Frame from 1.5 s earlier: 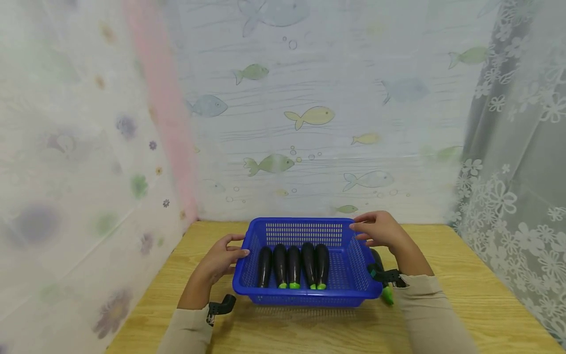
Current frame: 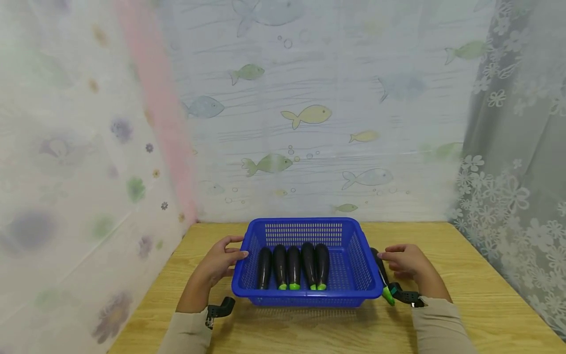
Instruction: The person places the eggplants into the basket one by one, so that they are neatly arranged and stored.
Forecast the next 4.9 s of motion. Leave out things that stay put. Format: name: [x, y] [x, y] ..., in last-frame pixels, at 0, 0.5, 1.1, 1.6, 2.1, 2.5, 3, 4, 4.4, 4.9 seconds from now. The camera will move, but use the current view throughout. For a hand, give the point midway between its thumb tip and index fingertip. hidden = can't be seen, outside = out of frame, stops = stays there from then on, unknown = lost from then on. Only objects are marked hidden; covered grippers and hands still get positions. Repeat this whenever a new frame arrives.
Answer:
dark purple eggplant with green stem: [382, 272] [382, 272] [383, 272] [387, 272] [391, 266] [394, 259] [388, 248] [365, 240] [356, 242] [348, 247]
right hand: [380, 251] [377, 256] [377, 258] [384, 258] [388, 250] [392, 242] [386, 232] [362, 224] [352, 225] [345, 231]

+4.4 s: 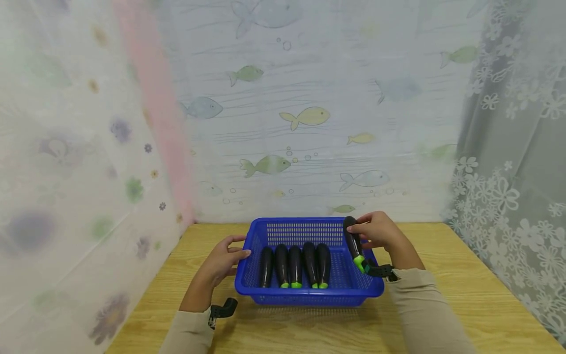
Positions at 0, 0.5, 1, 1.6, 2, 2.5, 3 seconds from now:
dark purple eggplant with green stem: [354, 242] [346, 247] [338, 256] [338, 262] [339, 263] stops
right hand: [349, 226] [343, 231] [337, 244] [336, 247] [334, 246] [332, 241] [337, 236]

